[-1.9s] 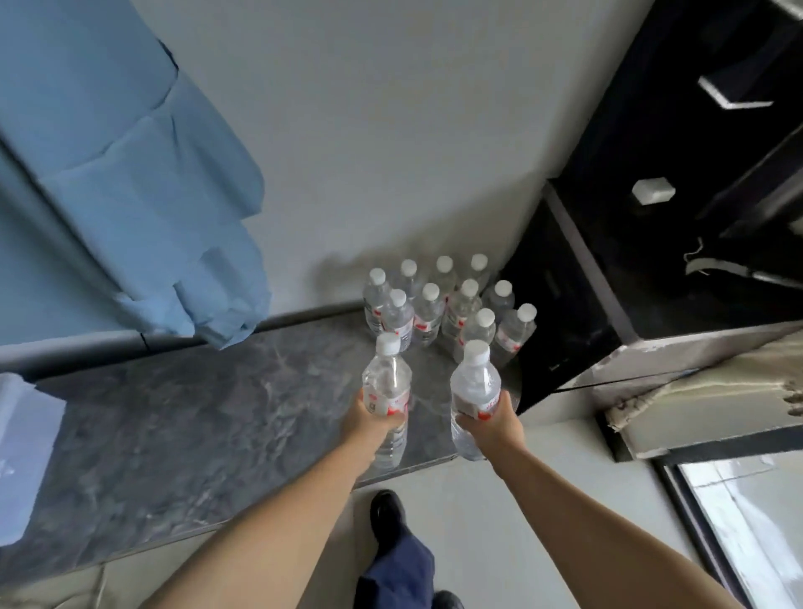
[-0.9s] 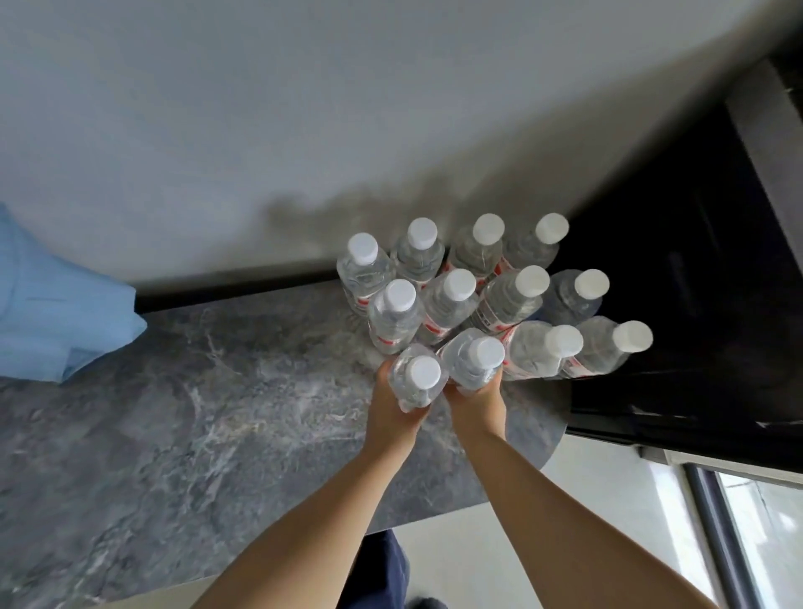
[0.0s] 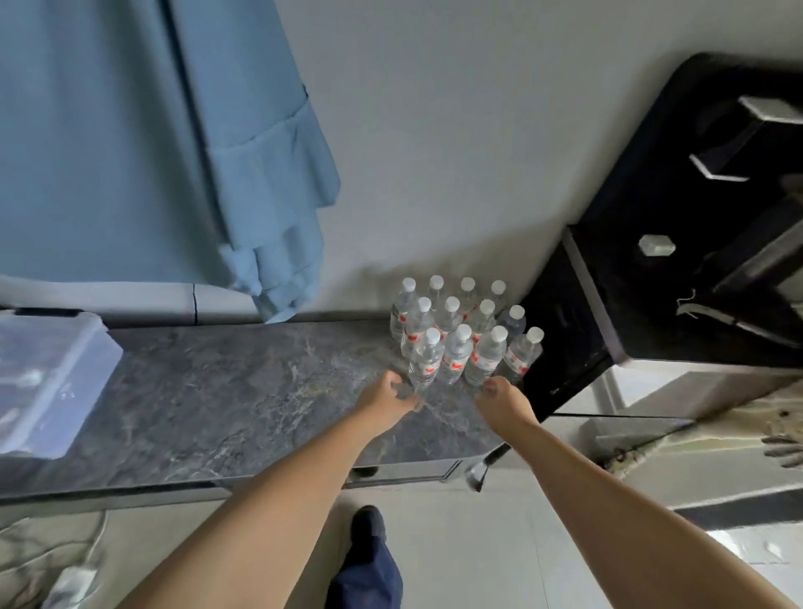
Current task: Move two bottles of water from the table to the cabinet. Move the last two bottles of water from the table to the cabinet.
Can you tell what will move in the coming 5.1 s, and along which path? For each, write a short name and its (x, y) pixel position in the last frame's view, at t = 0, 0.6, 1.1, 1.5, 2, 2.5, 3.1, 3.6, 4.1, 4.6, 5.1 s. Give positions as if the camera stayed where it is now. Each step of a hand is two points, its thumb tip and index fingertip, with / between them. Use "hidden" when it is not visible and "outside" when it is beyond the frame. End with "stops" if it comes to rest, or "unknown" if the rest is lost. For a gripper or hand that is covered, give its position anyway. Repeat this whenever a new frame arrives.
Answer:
left hand: (420, 396)/(402, 384) (246, 473)/(242, 453) outside unknown
right hand: (478, 400)/(478, 394) (347, 425)/(358, 415) outside unknown

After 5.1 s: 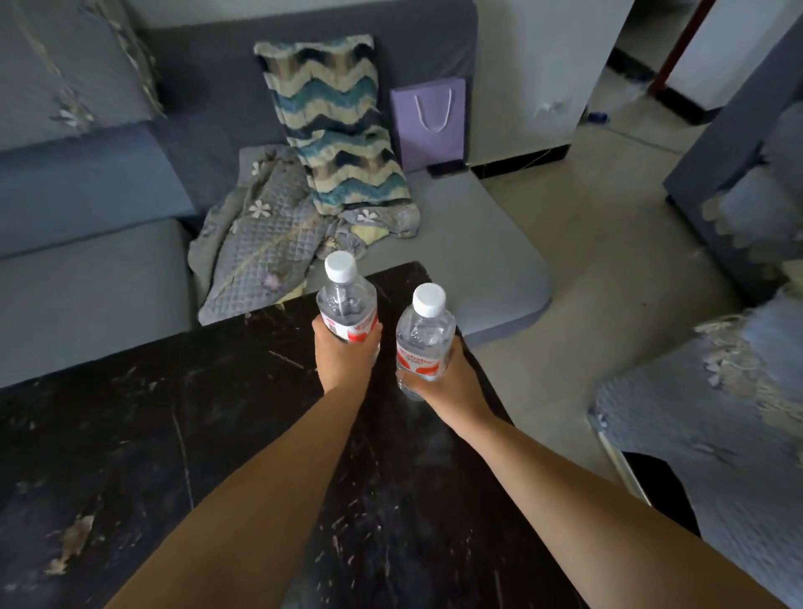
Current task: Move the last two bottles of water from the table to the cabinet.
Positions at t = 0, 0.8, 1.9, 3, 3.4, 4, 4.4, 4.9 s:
clear water bottle with red label: (348, 311) (276, 590) hidden hidden hidden hidden hidden hidden
clear water bottle with red label: (424, 343) (458, 550) hidden hidden hidden hidden hidden hidden
left hand: (382, 325)/(340, 313) (309, 553)/(303, 532) unknown
right hand: (396, 371)/(417, 336) (411, 566)/(453, 509) unknown

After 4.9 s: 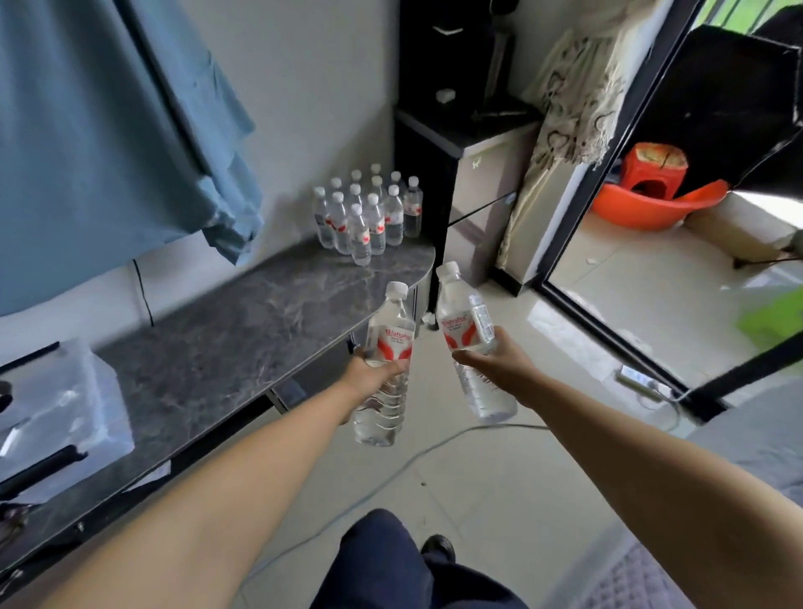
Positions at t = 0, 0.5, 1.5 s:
clear water bottle with red label: (385, 365) (393, 240) (397, 228)
clear water bottle with red label: (473, 344) (449, 226) (420, 220)
left hand: (406, 364)/(388, 358) (410, 237)/(397, 240) (410, 227)/(396, 227)
right hand: (451, 354)/(466, 338) (433, 233)/(446, 228) (414, 228)/(420, 220)

